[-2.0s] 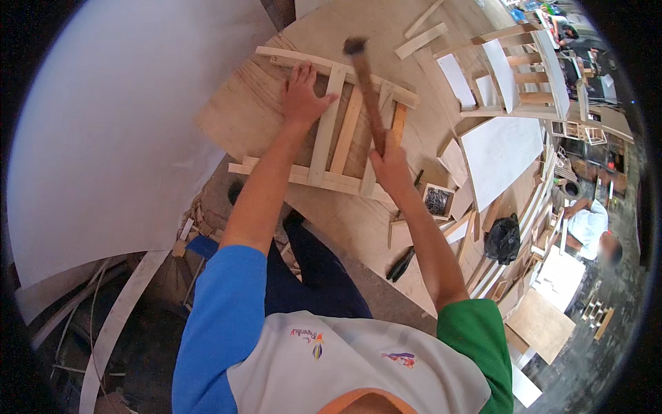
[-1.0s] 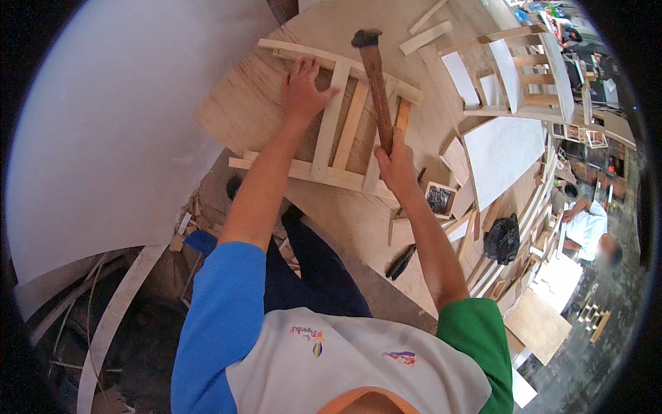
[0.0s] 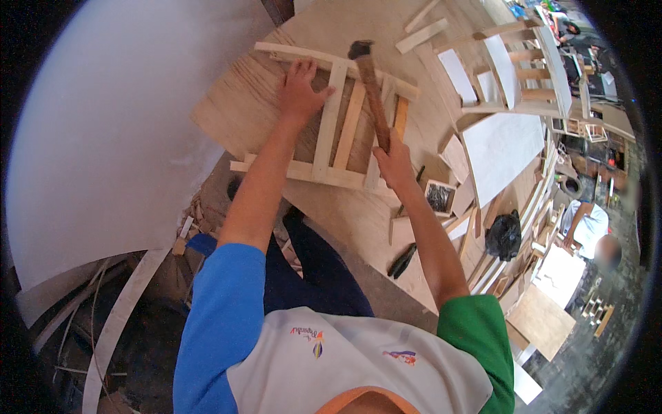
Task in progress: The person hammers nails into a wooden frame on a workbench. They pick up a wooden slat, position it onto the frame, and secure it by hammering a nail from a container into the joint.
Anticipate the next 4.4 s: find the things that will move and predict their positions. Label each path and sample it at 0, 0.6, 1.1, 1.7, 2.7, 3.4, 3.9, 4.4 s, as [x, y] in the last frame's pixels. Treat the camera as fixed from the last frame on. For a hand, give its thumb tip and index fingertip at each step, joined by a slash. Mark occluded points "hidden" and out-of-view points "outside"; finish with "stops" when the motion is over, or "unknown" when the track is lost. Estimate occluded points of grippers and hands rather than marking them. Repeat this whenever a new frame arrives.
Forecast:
wooden-handled hammer: [373, 97] [360, 104] [359, 167] [345, 159] [349, 193] [364, 174] [368, 175] [370, 175]
ladder-like wooden frame: [337, 120] [337, 120] [329, 121] [326, 119] [334, 112] [326, 87] [330, 91] [333, 91]
right hand: [376, 146]/[385, 138] [373, 150]/[380, 138] [344, 208]/[352, 203] [312, 190]/[344, 182] [309, 200]/[321, 199] [329, 196]/[340, 188] [333, 197]/[341, 190] [338, 198]/[344, 192]

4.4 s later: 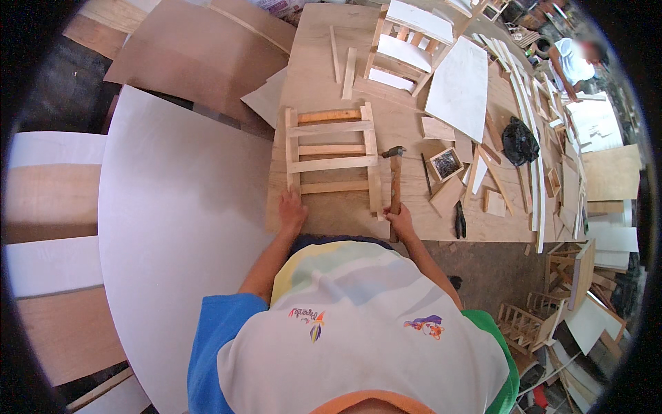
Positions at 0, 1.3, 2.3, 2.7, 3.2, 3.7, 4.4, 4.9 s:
wooden-handled hammer: [395, 186] [384, 185] [387, 203] [389, 203] stops
right hand: [387, 216]/[388, 209] [372, 211]/[386, 209] [373, 223]/[386, 218] [376, 221]/[383, 219] [382, 220]/[386, 220] [388, 219]/[392, 219] [383, 222]/[389, 222] [383, 221]/[390, 221]

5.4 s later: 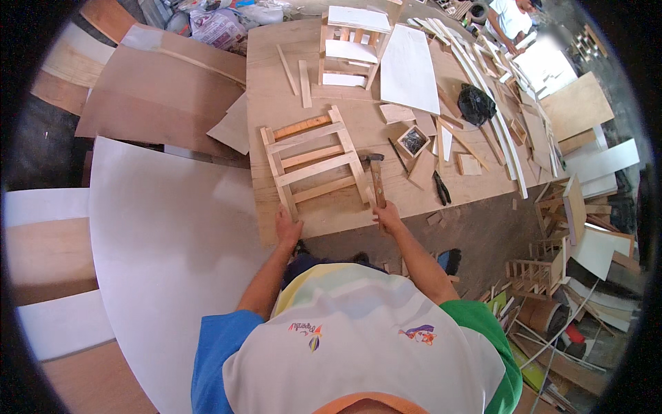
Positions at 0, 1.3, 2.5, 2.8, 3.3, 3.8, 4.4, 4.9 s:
wooden-handled hammer: [379, 188] [436, 191] [446, 166] [449, 165] stops
long tan wooden slat: [462, 143] [462, 143] [453, 144] [461, 145] [467, 151] [447, 164] [405, 175] [424, 137]
left hand: [302, 223]/[279, 205] [417, 203]/[414, 194] [446, 169]/[438, 162] [448, 168]/[442, 162] [446, 131]/[436, 127] [405, 149]/[399, 145] [360, 172]/[346, 168] [381, 131]/[373, 129]
right hand: [373, 209]/[376, 207] [426, 215]/[428, 216] [475, 167]/[474, 160] [485, 168]/[483, 162] [492, 175]/[489, 176] [479, 175]/[475, 175] [443, 177]/[445, 174] [457, 144]/[461, 140]

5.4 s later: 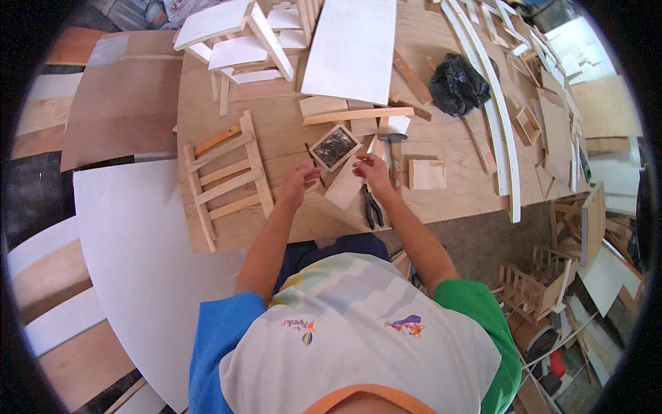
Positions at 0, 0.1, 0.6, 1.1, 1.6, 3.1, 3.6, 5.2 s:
short pale wooden slat: [223, 95] [223, 95] [223, 95] [225, 80] [205, 94] [249, 183] [254, 172] [237, 211]
left hand: [311, 165]/[313, 163] [304, 167]/[308, 165] [227, 141]/[233, 137] [192, 144]/[199, 141] [193, 178]/[200, 175] [219, 226]/[212, 215] [223, 225]/[213, 213] [217, 225]/[212, 221]
right hand: [358, 163]/[356, 158] [335, 166]/[334, 163] [257, 149]/[257, 143] [236, 111]/[243, 99] [235, 121]/[239, 117] [284, 207]/[289, 200] [282, 201]/[295, 192] [285, 202]/[286, 188]

